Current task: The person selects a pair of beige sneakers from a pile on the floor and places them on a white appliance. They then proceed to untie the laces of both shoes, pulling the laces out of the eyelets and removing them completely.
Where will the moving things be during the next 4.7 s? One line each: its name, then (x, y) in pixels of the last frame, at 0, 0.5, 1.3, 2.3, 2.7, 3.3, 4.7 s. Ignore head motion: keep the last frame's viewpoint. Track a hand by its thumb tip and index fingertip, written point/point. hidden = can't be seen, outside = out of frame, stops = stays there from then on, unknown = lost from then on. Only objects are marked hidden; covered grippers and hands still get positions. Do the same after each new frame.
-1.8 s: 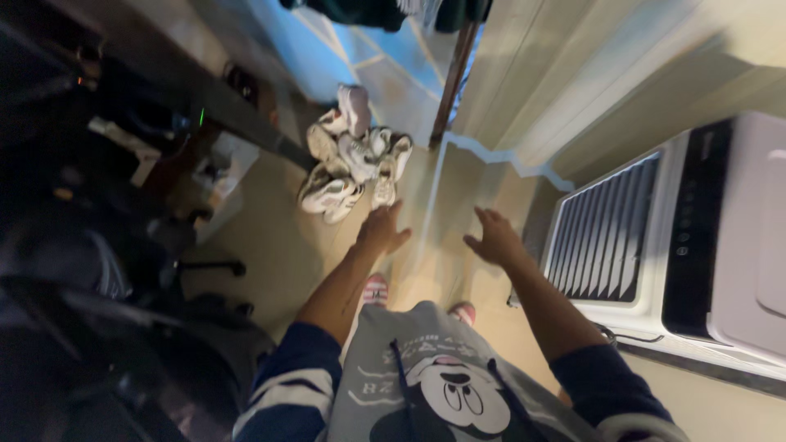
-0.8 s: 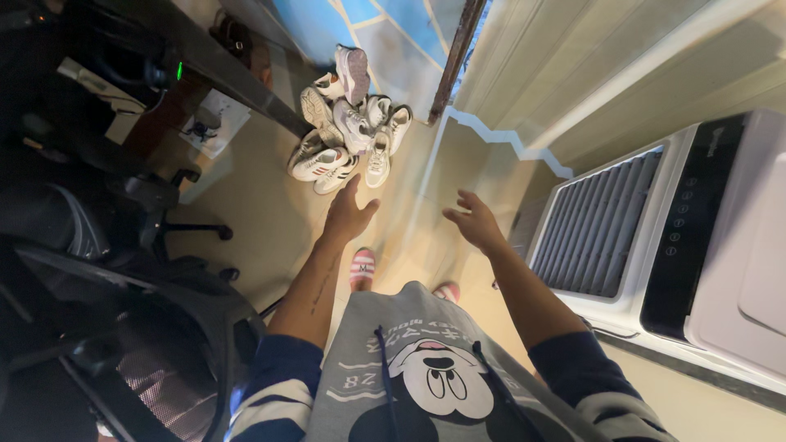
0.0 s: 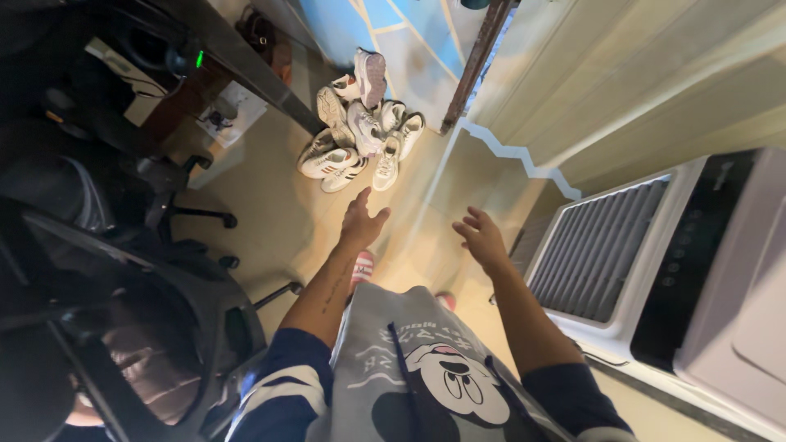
beige sneaker: (387, 166) (387, 166) (387, 166) (393, 155) (397, 157) (473, 145) (781, 340)
left hand: (388, 213)/(366, 188) (384, 191)/(363, 172) (369, 156)/(357, 144) (388, 157)/(386, 143) (393, 160)/(385, 147) (457, 149)/(463, 117) outside
right hand: (456, 225)/(470, 209) (446, 192)/(459, 179) (404, 149)/(421, 149) (391, 168)/(408, 163) (401, 162)/(402, 167) (479, 161)/(475, 160) (760, 348)/outside

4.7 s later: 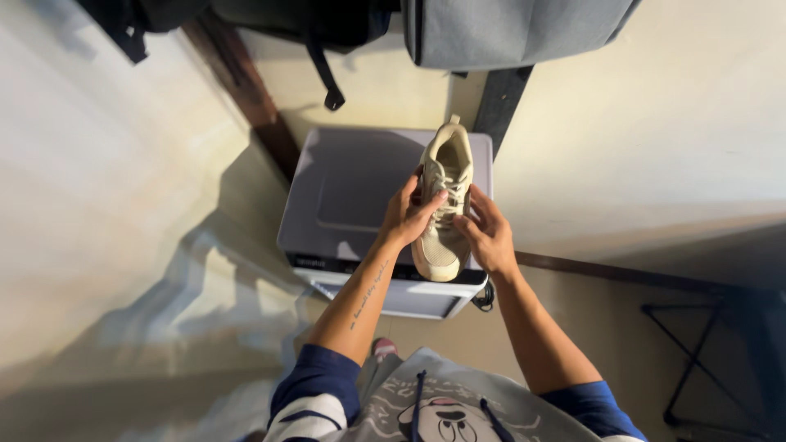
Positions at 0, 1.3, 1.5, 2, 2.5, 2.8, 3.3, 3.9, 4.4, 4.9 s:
beige sneaker: (443, 203) (456, 168) stops
left hand: (445, 193)/(427, 166) outside/(245, 438) outside outside outside outside outside outside outside outside
right hand: (459, 218)/(471, 186) outside outside unknown

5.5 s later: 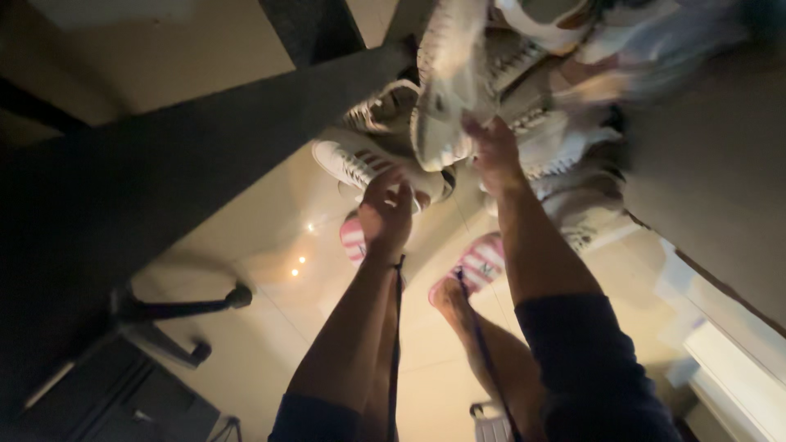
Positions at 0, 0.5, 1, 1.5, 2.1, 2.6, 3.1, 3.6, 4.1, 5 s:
beige sneaker: (451, 86) (508, 260) hidden hidden outside outside outside outside outside outside
left hand: (405, 185)/(399, 169) (419, 273)/(410, 246) unknown
right hand: (468, 124)/(474, 117) (510, 272)/(545, 276) unknown

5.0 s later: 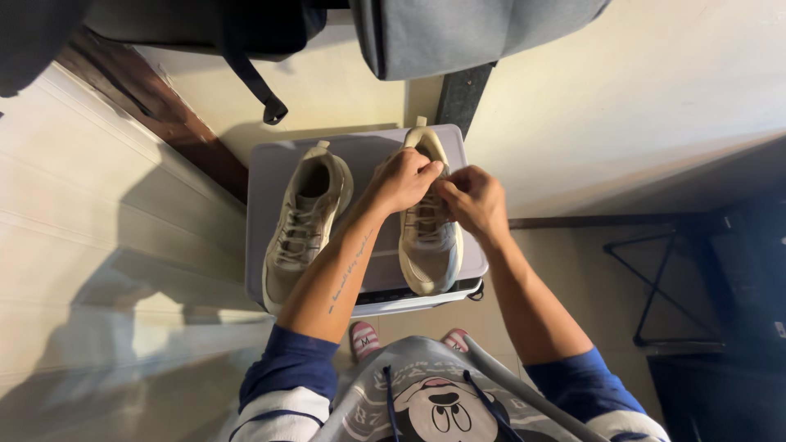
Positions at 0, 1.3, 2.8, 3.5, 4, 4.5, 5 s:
left hand: (440, 165)/(423, 181) (438, 175)/(437, 180) (436, 186)/(438, 178) (437, 181)/(436, 180) (445, 168)/(436, 174) (432, 177)/(426, 179) (412, 161)/(420, 154)
right hand: (443, 182)/(447, 184) (467, 181)/(457, 182) (470, 179)/(460, 189) (450, 186)/(453, 179) (457, 185)/(456, 182) (457, 184)/(453, 187) (470, 187)/(477, 163)

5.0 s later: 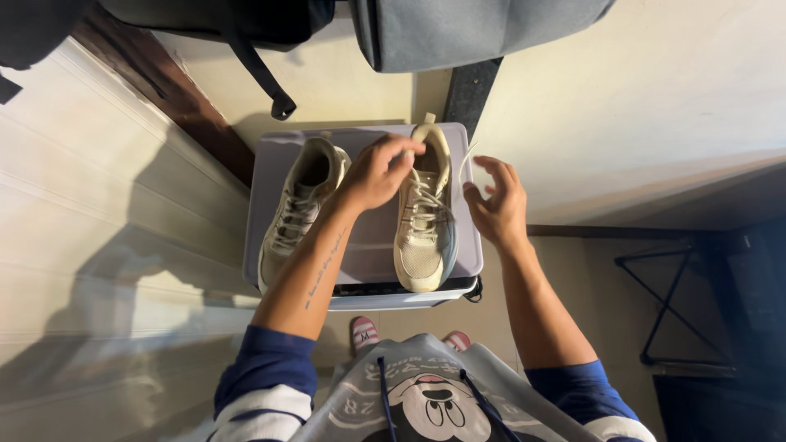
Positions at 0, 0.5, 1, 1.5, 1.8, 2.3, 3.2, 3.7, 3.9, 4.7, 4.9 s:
left hand: (411, 156)/(419, 150) (413, 173)/(415, 169) (429, 166)/(426, 170) (424, 172)/(431, 177) (413, 179)/(407, 176) (420, 180)/(415, 173) (414, 129)/(425, 135) (401, 181)/(387, 188) (401, 185)/(393, 186) (390, 191)/(402, 180) (394, 170)/(381, 183)
right hand: (467, 185)/(476, 162) (421, 190)/(416, 171) (417, 198)/(415, 189) (425, 197)/(429, 187) (430, 180)/(442, 161) (433, 179)/(438, 168) (422, 162)/(421, 158) (569, 84)/(553, 100) (466, 151)/(452, 142) (428, 176)/(422, 171) (423, 173)/(412, 166)

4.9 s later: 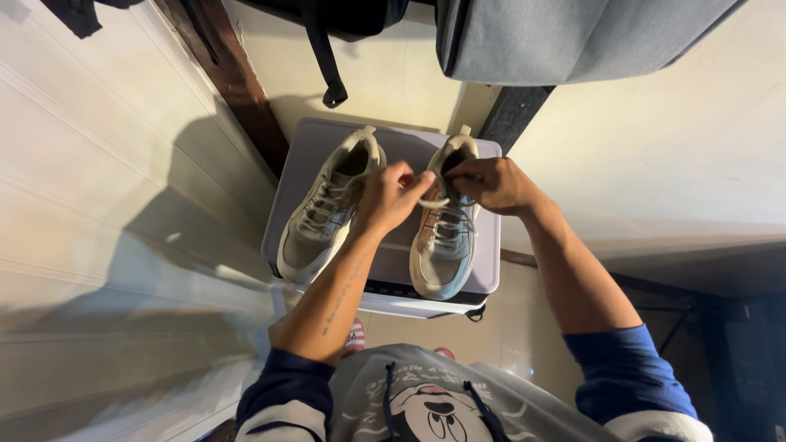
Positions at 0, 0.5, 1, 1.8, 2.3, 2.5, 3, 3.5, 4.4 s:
beige shoelace: (446, 209) (451, 202) (447, 208) (448, 213) (438, 215) (438, 215) (453, 212) (453, 226) (457, 221)
left hand: (432, 175)/(415, 186) (434, 191)/(428, 191) (422, 191)/(409, 184) (440, 192)/(432, 183) (411, 192)/(415, 200) (412, 187)/(410, 193) (418, 122)/(421, 126) (476, 191)/(461, 187) (474, 188)/(456, 188)
right hand: (461, 183)/(451, 174) (491, 161)/(479, 153) (453, 187)/(454, 180) (461, 185)/(456, 174) (456, 188)/(451, 178) (456, 189)/(451, 178) (483, 198)/(474, 176) (462, 203)/(473, 208) (482, 226)/(478, 222)

